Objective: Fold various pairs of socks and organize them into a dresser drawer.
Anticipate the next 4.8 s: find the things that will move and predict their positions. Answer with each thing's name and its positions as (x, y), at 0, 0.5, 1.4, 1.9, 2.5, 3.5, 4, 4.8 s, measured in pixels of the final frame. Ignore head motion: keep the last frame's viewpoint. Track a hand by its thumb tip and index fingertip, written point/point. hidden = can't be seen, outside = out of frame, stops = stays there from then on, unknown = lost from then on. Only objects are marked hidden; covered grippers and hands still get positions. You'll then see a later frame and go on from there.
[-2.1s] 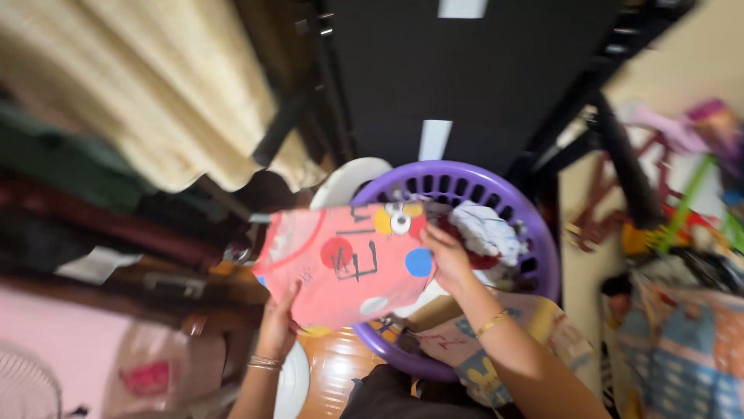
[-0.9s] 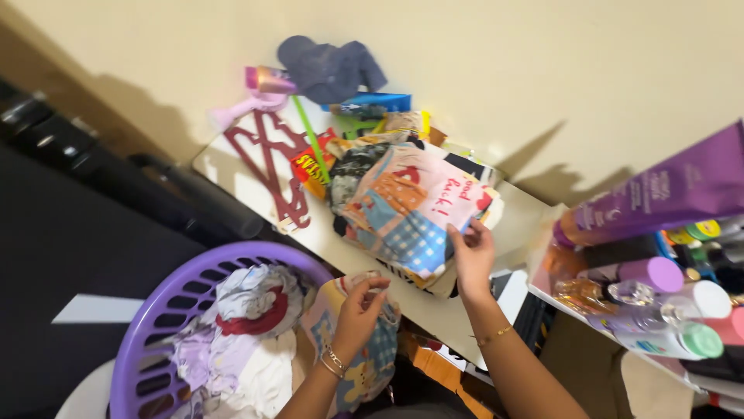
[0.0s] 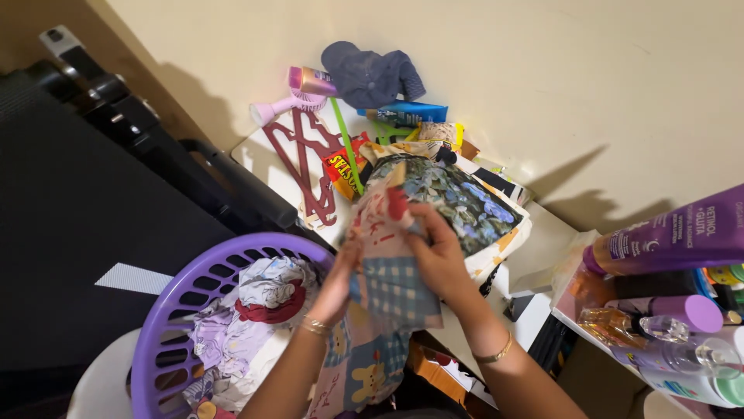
folded pastel patchwork shorts: (389, 256) (361, 266) (324, 373) (360, 369) (362, 371) (338, 351) hidden hidden
pastel patchwork shirt with blue trim: (366, 367) (366, 367) (366, 367) (366, 367) (366, 367) (353, 289) (394, 324) (325, 375)
left hand: (351, 249)/(353, 232) (369, 283)/(372, 266) (273, 349)/(297, 352) (325, 357)/(337, 348) (339, 352)/(356, 360) (285, 328)/(237, 268) (300, 332)/(302, 303) (316, 358)/(344, 363)
right hand: (409, 236)/(410, 212) (392, 301)/(378, 283) (380, 344)/(373, 320) (406, 350)/(402, 338) (393, 347)/(384, 343) (430, 307)/(442, 258) (454, 332)/(452, 310) (446, 315)/(422, 295)

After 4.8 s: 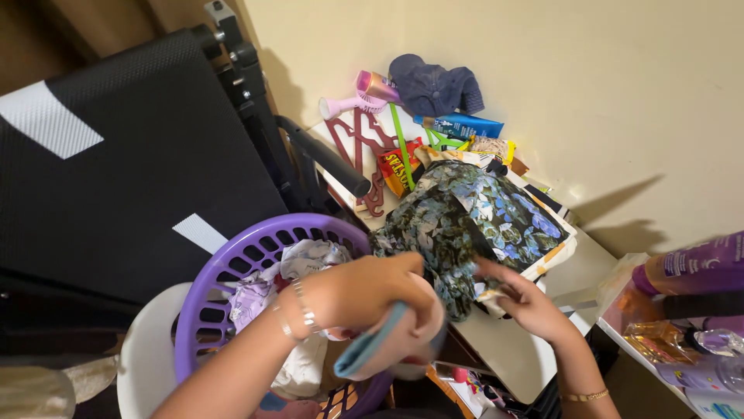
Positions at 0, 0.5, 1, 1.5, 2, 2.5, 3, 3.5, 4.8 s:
pastel patchwork shirt with blue trim: (395, 332) (399, 310) (393, 318) (388, 350) (397, 355) (404, 362) stops
dark blue floral garment: (465, 227) (465, 227) (465, 227) (465, 227) (465, 227) (471, 221) (473, 217) (497, 196) (497, 202)
left hand: (391, 313)/(418, 321) (346, 241)/(379, 239) (372, 284)/(386, 278) (369, 322)/(379, 327) (361, 309)/(331, 288) (384, 260)/(376, 262) (382, 251)/(385, 248) (444, 172)/(446, 171) (459, 222)/(476, 215)
right hand: (495, 314)/(472, 291) (407, 322)/(398, 288) (404, 343)/(406, 296) (419, 372)/(411, 354) (430, 342)/(438, 317) (435, 319)/(433, 323) (445, 294)/(436, 296) (525, 230)/(518, 231) (537, 229)/(519, 220)

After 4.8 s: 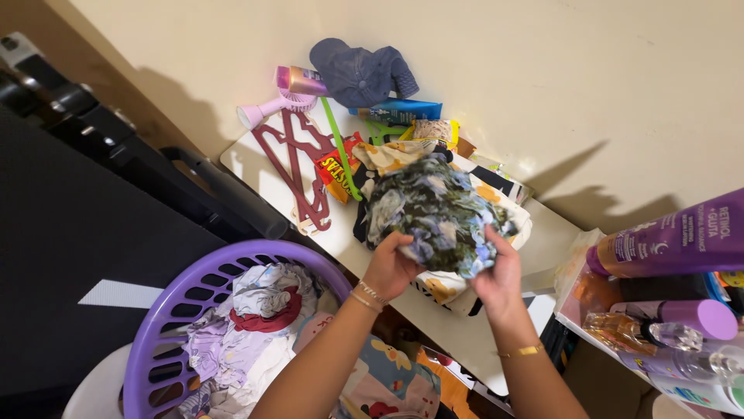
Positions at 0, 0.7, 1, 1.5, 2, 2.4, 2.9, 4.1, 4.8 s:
dark blue floral garment: (439, 215) (246, 353) outside outside hidden hidden hidden hidden hidden
cream bear-print shorts: hidden (440, 243) (440, 243) (440, 243) (440, 243) (448, 239) (448, 236) (392, 285) (325, 287)
left hand: (406, 235)/(425, 223) (243, 400)/(247, 398) outside outside (348, 338)/(347, 339) (420, 255)/(408, 246) (437, 272)/(437, 274) (352, 286)/(371, 271) (299, 291)/(322, 266)
right hand: (492, 227)/(473, 217) (322, 330)/(304, 323) outside outside/(251, 410) (444, 275)/(448, 263) (489, 250)/(505, 244) (493, 232)/(503, 234) (460, 322)/(452, 314) (444, 249)/(478, 225)

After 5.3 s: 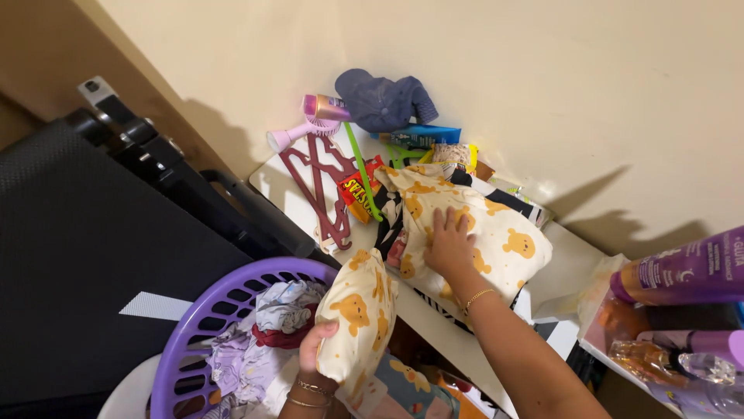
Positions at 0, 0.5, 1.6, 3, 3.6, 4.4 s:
cream bear-print shorts: (355, 320) (363, 314) (399, 292) hidden hidden hidden
cream bear-print shirt: (465, 233) (463, 242) (488, 264) (443, 232) (431, 240) (464, 343)
left hand: (332, 324)/(358, 298) (338, 318)/(363, 298) (361, 288)/(403, 265) (470, 255)/(455, 234) (418, 234)/(402, 225) (453, 310)/(475, 315)
right hand: (432, 246)/(438, 209) (462, 248)/(454, 222) (528, 294)/(524, 296) (448, 287)/(459, 261) (455, 227)/(464, 224) (534, 297)/(519, 275)

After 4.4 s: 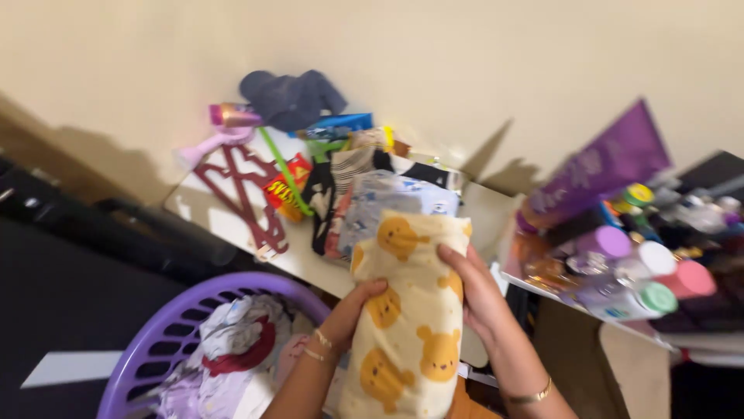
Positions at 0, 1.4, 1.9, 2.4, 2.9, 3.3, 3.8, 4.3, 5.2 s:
cream bear-print shirt: (407, 314) outside outside outside outside outside outside outside outside
left hand: (382, 284)/(405, 283) outside outside outside outside outside outside outside outside
right hand: (443, 251)/(432, 236) outside outside outside outside outside outside outside outside

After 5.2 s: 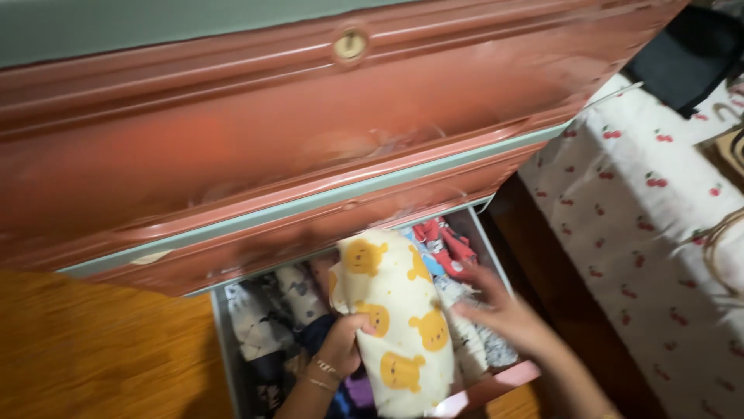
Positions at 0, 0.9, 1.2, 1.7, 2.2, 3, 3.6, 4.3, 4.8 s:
cream bear-print shirt: (393, 320) (522, 284) (533, 300) (427, 275) (416, 268) (422, 277) (416, 284) (408, 282) (407, 277)
left hand: (372, 329)/(394, 308) (417, 286)/(425, 254) (421, 286)/(426, 264) (420, 267)/(418, 237) (413, 298)/(417, 269) (400, 258)/(391, 253) (397, 270)/(394, 262) (404, 322)/(407, 315) (390, 263)/(394, 246)
right hand: (456, 317)/(460, 283) (546, 310)/(570, 265) (557, 325)/(582, 282) (415, 292)/(411, 262) (409, 280)/(431, 242) (407, 309)/(432, 267) (406, 313)/(429, 269) (398, 293)/(409, 264) (402, 304)/(409, 268)

